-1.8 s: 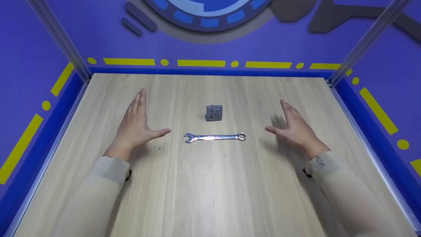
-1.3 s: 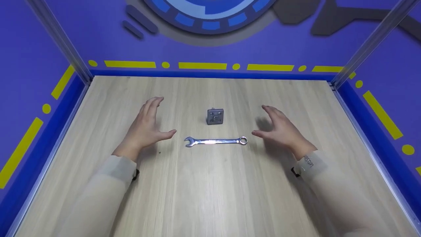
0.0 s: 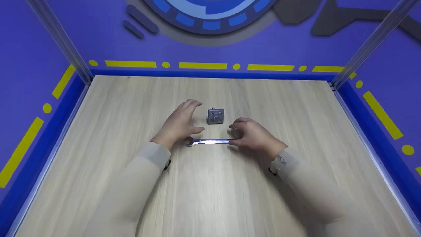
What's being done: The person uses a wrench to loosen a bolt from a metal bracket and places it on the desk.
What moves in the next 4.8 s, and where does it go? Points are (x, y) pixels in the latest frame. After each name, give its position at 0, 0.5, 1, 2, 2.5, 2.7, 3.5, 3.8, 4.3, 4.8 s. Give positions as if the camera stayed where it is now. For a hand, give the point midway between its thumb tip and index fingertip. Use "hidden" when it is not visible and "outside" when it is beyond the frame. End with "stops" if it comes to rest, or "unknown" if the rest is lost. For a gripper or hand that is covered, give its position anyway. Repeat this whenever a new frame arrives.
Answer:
silver combination wrench: (216, 141) (216, 141) (216, 141) (224, 137) (239, 133) (243, 130) (244, 120) (245, 122) (242, 126) (240, 125)
square gray metal bracket: (216, 117) (216, 117) (215, 117) (217, 117) (213, 111) (208, 109) (212, 114) (214, 117) (215, 122) (212, 119)
silver hex bolt: (216, 117) (216, 117) (217, 117) (219, 117) (214, 111) (210, 109) (214, 113) (215, 116) (215, 121) (214, 117)
left hand: (205, 119) (212, 119) (213, 121) (217, 121) (213, 116) (210, 114) (214, 118) (215, 122) (217, 126) (215, 123)
right hand: (231, 138) (229, 144) (230, 145) (236, 142) (247, 138) (253, 136) (258, 127) (259, 129) (255, 132) (250, 133)

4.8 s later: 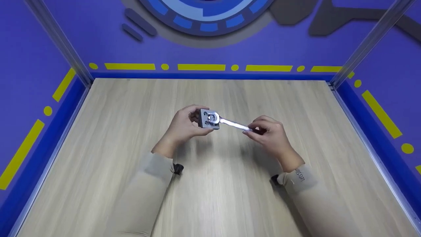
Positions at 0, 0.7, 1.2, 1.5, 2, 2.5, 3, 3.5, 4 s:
silver combination wrench: (237, 125) (233, 117) (234, 119) (239, 121) (241, 132) (250, 121) (241, 111) (237, 114) (237, 115)
square gray metal bracket: (210, 119) (206, 111) (207, 112) (211, 121) (222, 152) (218, 142) (206, 107) stops
silver hex bolt: (212, 118) (208, 110) (209, 111) (214, 119) (225, 149) (220, 141) (208, 104) stops
left hand: (213, 123) (209, 114) (211, 115) (216, 124) (226, 152) (222, 144) (210, 109) stops
right hand: (248, 133) (242, 125) (242, 126) (245, 126) (247, 129) (258, 120) (250, 118) (244, 122) (245, 122)

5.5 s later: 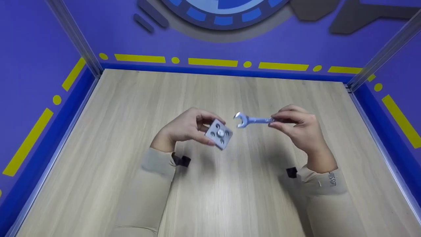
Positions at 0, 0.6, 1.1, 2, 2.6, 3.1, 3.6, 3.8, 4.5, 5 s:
silver combination wrench: (264, 120) (249, 113) (246, 115) (259, 133) (260, 112) (246, 117) (249, 119) (251, 125) (256, 130) (255, 113)
square gray metal bracket: (219, 134) (219, 105) (220, 106) (222, 149) (220, 109) (219, 109) (221, 112) (222, 124) (210, 143) (215, 109)
silver hex bolt: (221, 133) (221, 103) (224, 104) (225, 147) (222, 106) (223, 106) (225, 109) (225, 122) (213, 142) (218, 108)
left hand: (222, 136) (222, 108) (225, 109) (226, 151) (224, 112) (224, 112) (225, 116) (225, 128) (215, 145) (220, 114)
right hand: (272, 125) (257, 121) (254, 123) (268, 136) (267, 120) (254, 125) (255, 126) (257, 131) (264, 134) (261, 123)

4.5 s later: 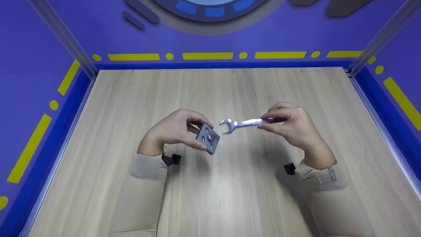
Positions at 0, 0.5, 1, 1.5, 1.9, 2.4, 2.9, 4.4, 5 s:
silver combination wrench: (254, 122) (251, 106) (239, 112) (246, 113) (249, 124) (260, 118) (255, 104) (245, 131) (263, 106)
square gray metal bracket: (208, 138) (211, 104) (210, 103) (217, 107) (218, 128) (212, 131) (211, 102) (214, 141) (213, 109)
silver hex bolt: (211, 137) (214, 102) (214, 100) (220, 105) (222, 125) (215, 129) (213, 100) (218, 138) (215, 108)
left hand: (213, 141) (216, 109) (215, 107) (217, 112) (219, 126) (214, 128) (212, 109) (216, 138) (212, 115)
right hand: (262, 126) (258, 115) (249, 120) (253, 120) (256, 129) (267, 122) (263, 113) (253, 133) (268, 113)

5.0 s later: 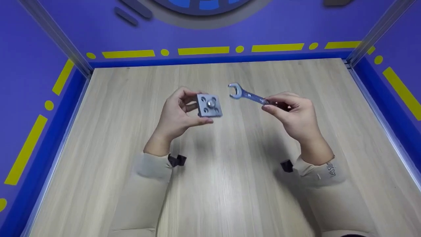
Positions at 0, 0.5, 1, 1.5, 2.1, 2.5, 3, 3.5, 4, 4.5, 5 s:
silver combination wrench: (261, 100) (239, 104) (239, 105) (241, 108) (247, 131) (282, 100) (320, 79) (331, 81) (324, 90) stops
square gray metal bracket: (209, 105) (208, 98) (209, 99) (211, 102) (216, 147) (211, 128) (210, 125) (208, 121) (207, 121) (205, 117) (203, 115)
silver hex bolt: (211, 103) (211, 95) (212, 95) (214, 99) (221, 144) (214, 125) (213, 123) (211, 118) (209, 118) (206, 114) (206, 112)
left hand: (209, 111) (211, 105) (210, 106) (212, 108) (218, 143) (213, 127) (212, 123) (210, 120) (208, 121) (205, 116) (205, 114)
right hand: (265, 108) (249, 113) (248, 114) (249, 115) (255, 132) (284, 105) (321, 85) (334, 91) (327, 97) (329, 97) (331, 93)

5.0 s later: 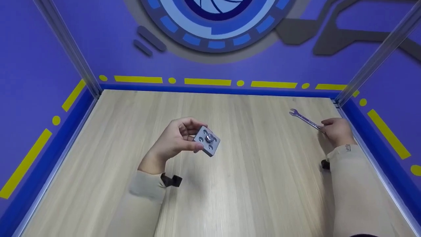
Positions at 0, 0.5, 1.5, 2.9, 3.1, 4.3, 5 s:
square gray metal bracket: (207, 141) (208, 133) (217, 121) (222, 129) (222, 129) (215, 128) (217, 131)
silver hex bolt: (210, 138) (211, 131) (220, 119) (227, 127) (226, 127) (219, 127) (221, 130)
left hand: (209, 140) (210, 133) (219, 121) (227, 130) (226, 131) (218, 130) (220, 132)
right hand: (323, 129) (306, 115) (235, 116) (229, 130) (229, 132) (222, 129) (222, 135)

